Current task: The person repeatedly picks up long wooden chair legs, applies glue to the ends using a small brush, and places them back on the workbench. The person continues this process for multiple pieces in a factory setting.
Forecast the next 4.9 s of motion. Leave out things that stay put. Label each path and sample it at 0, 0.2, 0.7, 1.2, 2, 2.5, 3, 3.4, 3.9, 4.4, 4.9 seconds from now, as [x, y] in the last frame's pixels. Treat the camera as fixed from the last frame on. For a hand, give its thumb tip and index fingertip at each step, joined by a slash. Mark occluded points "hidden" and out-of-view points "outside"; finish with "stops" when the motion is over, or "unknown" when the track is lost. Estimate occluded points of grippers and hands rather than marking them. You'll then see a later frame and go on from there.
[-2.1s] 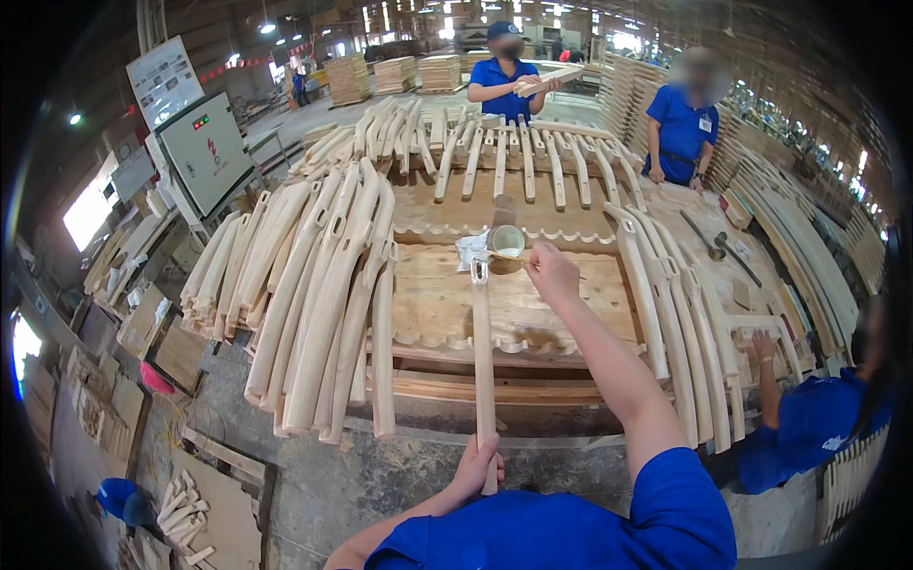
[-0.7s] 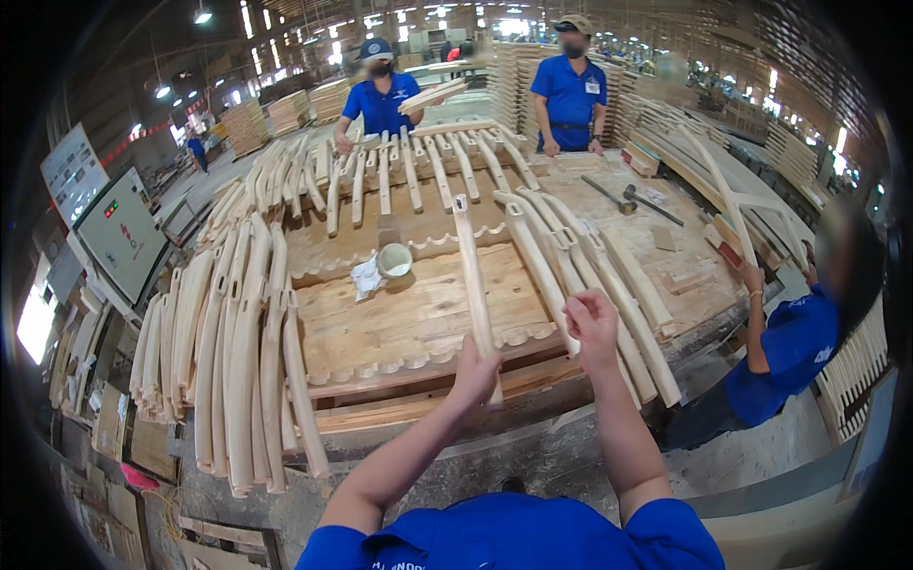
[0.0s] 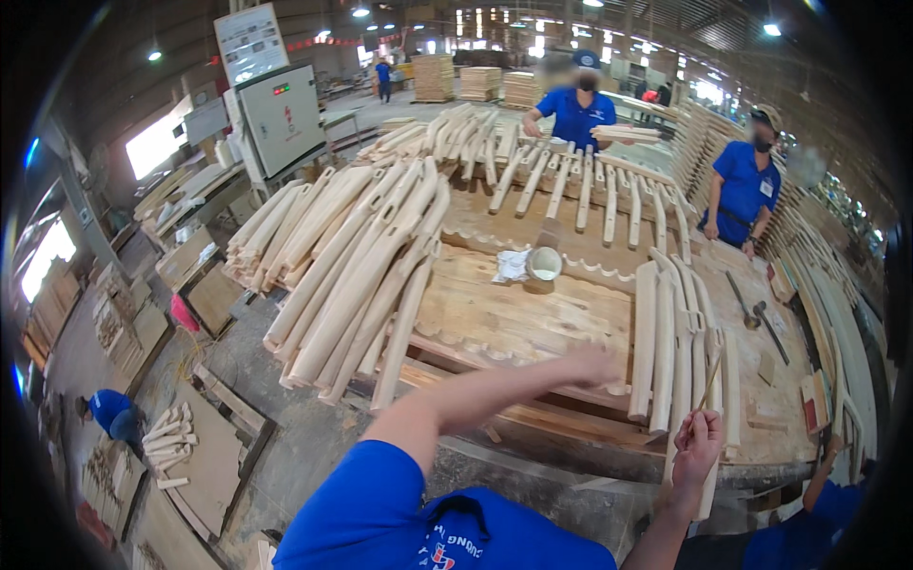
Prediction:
thin wooden glue brush: [706, 393] [666, 389] [587, 407] [605, 438] [568, 263] [557, 271] [553, 300] [552, 306] [557, 282] [543, 282] [541, 288]
short slotted wooden chair leg: [337, 208] [337, 208] [317, 216] [316, 196] [427, 320] [478, 369] [464, 371] [480, 381] stops
left hand: [618, 376]/[610, 350] [482, 261]/[472, 243] [302, 264]/[294, 248] [321, 232]/[317, 229] [405, 427]/[402, 411] [457, 449]/[457, 444] [436, 453]/[461, 440] [445, 460]/[471, 451] [461, 452]/[473, 457] stops
right hand: [701, 412]/[697, 414] [663, 402]/[658, 400] [587, 418]/[581, 417] [604, 451]/[596, 454] [580, 263]/[580, 263] [572, 266]/[571, 266] [566, 290]/[565, 292] [568, 292]/[570, 295] [569, 291]/[573, 287] [562, 292]/[560, 295] [559, 294]/[563, 297]

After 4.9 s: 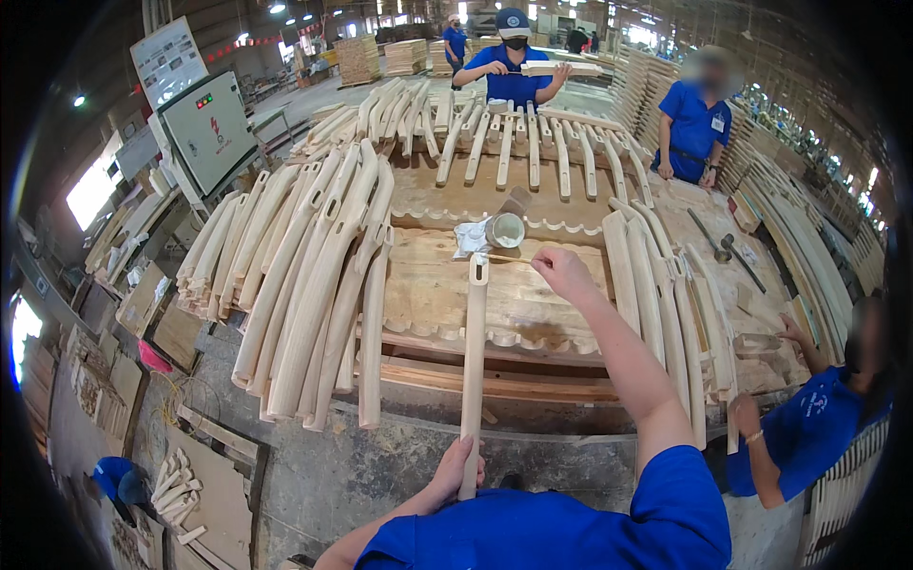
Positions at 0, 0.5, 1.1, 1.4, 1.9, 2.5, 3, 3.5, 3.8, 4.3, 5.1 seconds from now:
thin wooden glue brush: [514, 259] [518, 284] [516, 261] [512, 259] [516, 285] [521, 283] [515, 263] [522, 264] [525, 286] [486, 258] [492, 248]
left hand: [468, 437]/[481, 446] [466, 437]/[479, 447] [465, 435]/[481, 446] [466, 435]/[479, 447] [465, 435]/[481, 446] [467, 434]/[481, 447] [465, 434]/[479, 445] [466, 433]/[480, 446] [462, 432]/[477, 444] [473, 447]/[469, 421] [474, 447]/[475, 423]
right hand: [534, 263]/[538, 264] [538, 274]/[542, 275] [536, 268]/[540, 269] [531, 267]/[537, 269] [533, 287]/[538, 289] [537, 288]/[543, 288] [531, 268]/[535, 269] [539, 271]/[545, 273] [541, 290]/[545, 293] [496, 249]/[501, 250] [506, 241]/[511, 240]

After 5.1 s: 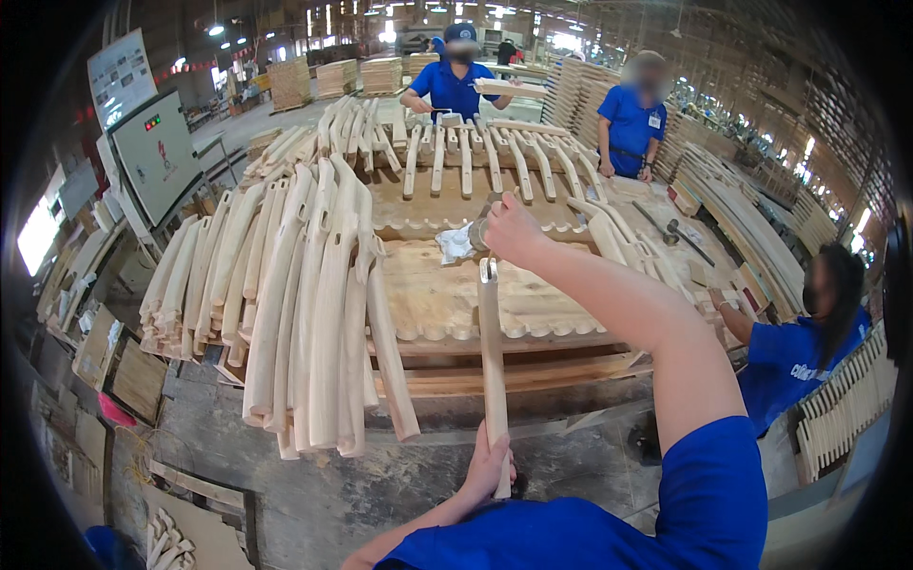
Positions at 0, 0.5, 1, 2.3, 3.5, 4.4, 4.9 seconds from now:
thin wooden glue brush: [489, 248] [523, 227] [689, 356] [726, 346] [665, 307] [622, 334] [619, 329]
short slotted wooden chair leg: [494, 375] [495, 369] [592, 275] [599, 270] stops
long curved wooden chair leg: hidden hidden hidden hidden [299, 260] [269, 277] [299, 260]
left hand: [505, 439]/[495, 418] [515, 453]/[497, 421] [602, 319]/[588, 290] [472, 201]/[460, 200] [418, 234]/[406, 239] [253, 342]/[247, 355] [306, 374]/[297, 374]
right hand: [502, 240]/[506, 239] [548, 225]/[552, 227] [697, 329]/[691, 333] [724, 360]/[721, 366] [670, 321]/[667, 326] [622, 333]/[621, 341] [618, 332]/[617, 340]

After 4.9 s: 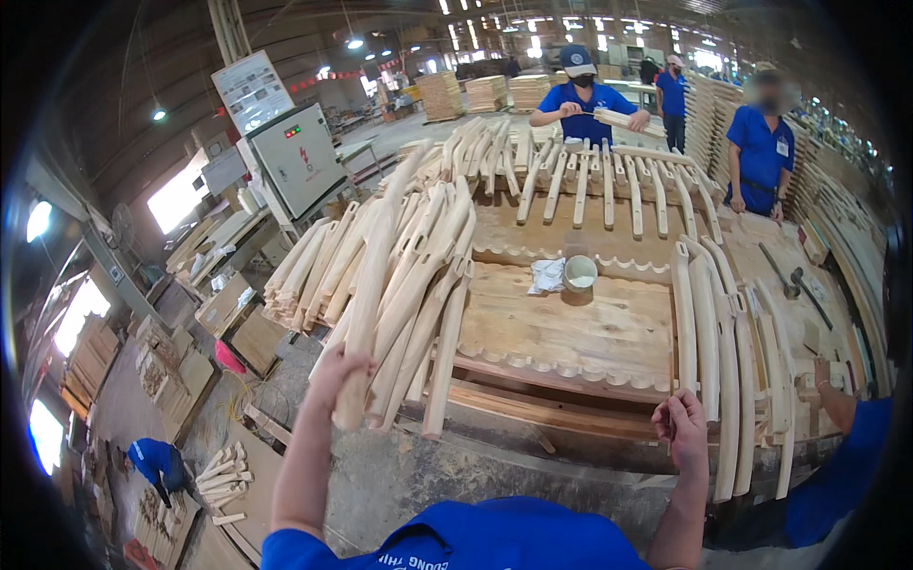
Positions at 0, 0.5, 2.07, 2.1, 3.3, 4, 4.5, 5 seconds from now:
thin wooden glue brush: [675, 393] [648, 300] [516, 333] [518, 332] [619, 329] [605, 336] [599, 348] [557, 292]
long curved wooden chair leg: [372, 271] [546, 316] [513, 355] [515, 354] [501, 330] [503, 342] [493, 334] [500, 332]
left hand: [366, 356]/[364, 354] [510, 460]/[500, 441] [529, 480]/[520, 459] [529, 479]/[522, 460] [459, 430]/[466, 386] [478, 458]/[463, 416] [456, 439]/[491, 449] [467, 441]/[497, 452]
right hand: [673, 397]/[670, 405] [648, 332]/[650, 334] [516, 327]/[524, 326] [517, 334]/[524, 333] [613, 321]/[610, 329] [598, 328]/[596, 335] [593, 340]/[590, 347] [541, 293]/[540, 300]

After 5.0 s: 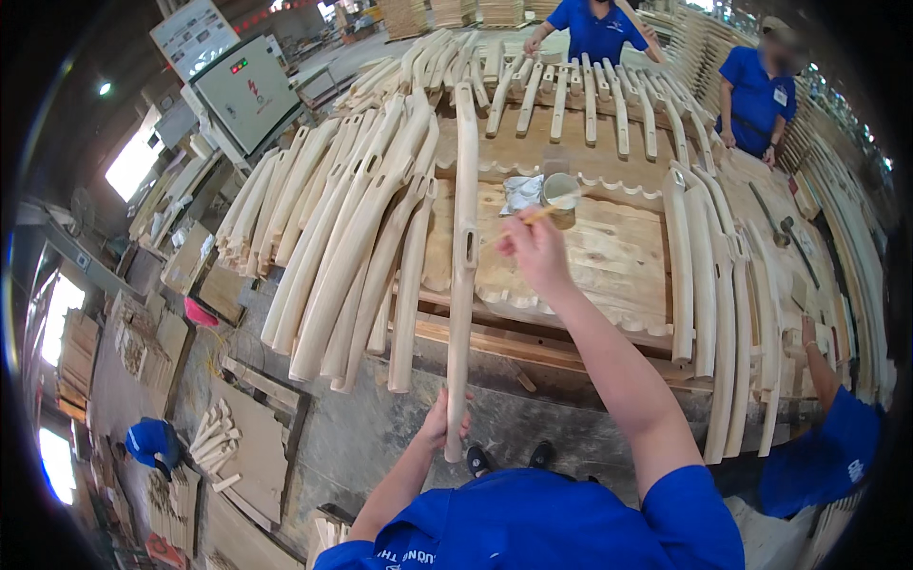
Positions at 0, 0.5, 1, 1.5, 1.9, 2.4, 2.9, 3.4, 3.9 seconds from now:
thin wooden glue brush: [531, 218] [485, 211] [503, 205] [568, 183] [576, 176] [580, 167] [581, 182] [581, 232] [581, 214]
long curved wooden chair leg: [465, 264] [459, 267] [458, 266] [460, 267] [458, 269] [512, 262] [500, 260] [487, 272] [490, 277]
left hand: [438, 386]/[471, 394] [442, 391]/[473, 399] [441, 391]/[471, 400] [407, 414]/[409, 360] [397, 413]/[397, 342] [496, 435]/[495, 400] [496, 425]/[502, 405] [483, 421]/[499, 421] [478, 409]/[502, 419]
right hand: [511, 220]/[510, 228] [469, 226]/[476, 228] [484, 214]/[486, 226] [553, 181]/[551, 192] [567, 196]/[572, 199] [592, 177]/[591, 176] [590, 197]/[588, 197] [592, 217]/[594, 215] [588, 218]/[591, 219]

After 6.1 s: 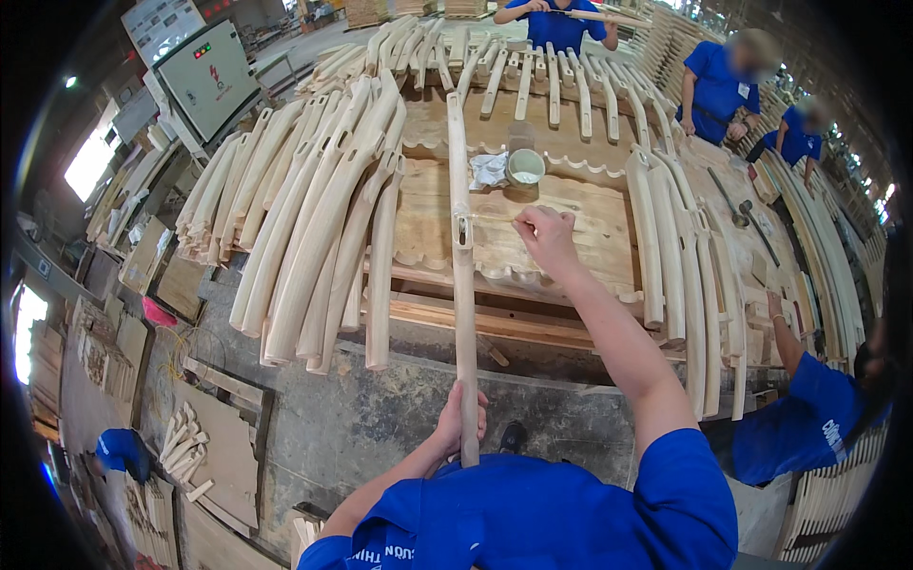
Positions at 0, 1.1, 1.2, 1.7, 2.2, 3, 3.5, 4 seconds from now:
thin wooden glue brush: [501, 219] [509, 237] [505, 220] [465, 214] [462, 219] [506, 226] [501, 235] [574, 280]
left hand: [453, 381]/[484, 402] [454, 381]/[482, 403] [456, 382]/[482, 403] [469, 384]/[490, 403] [465, 382]/[487, 405] [461, 381]/[484, 407] [459, 384]/[480, 405] [501, 411]/[489, 389]
right hand: [517, 225]/[523, 226] [531, 237]/[535, 237] [518, 221]/[520, 219] [485, 224]/[485, 226] [488, 213]/[493, 212] [527, 233]/[536, 238] [515, 243]/[524, 246] [577, 300]/[583, 301]

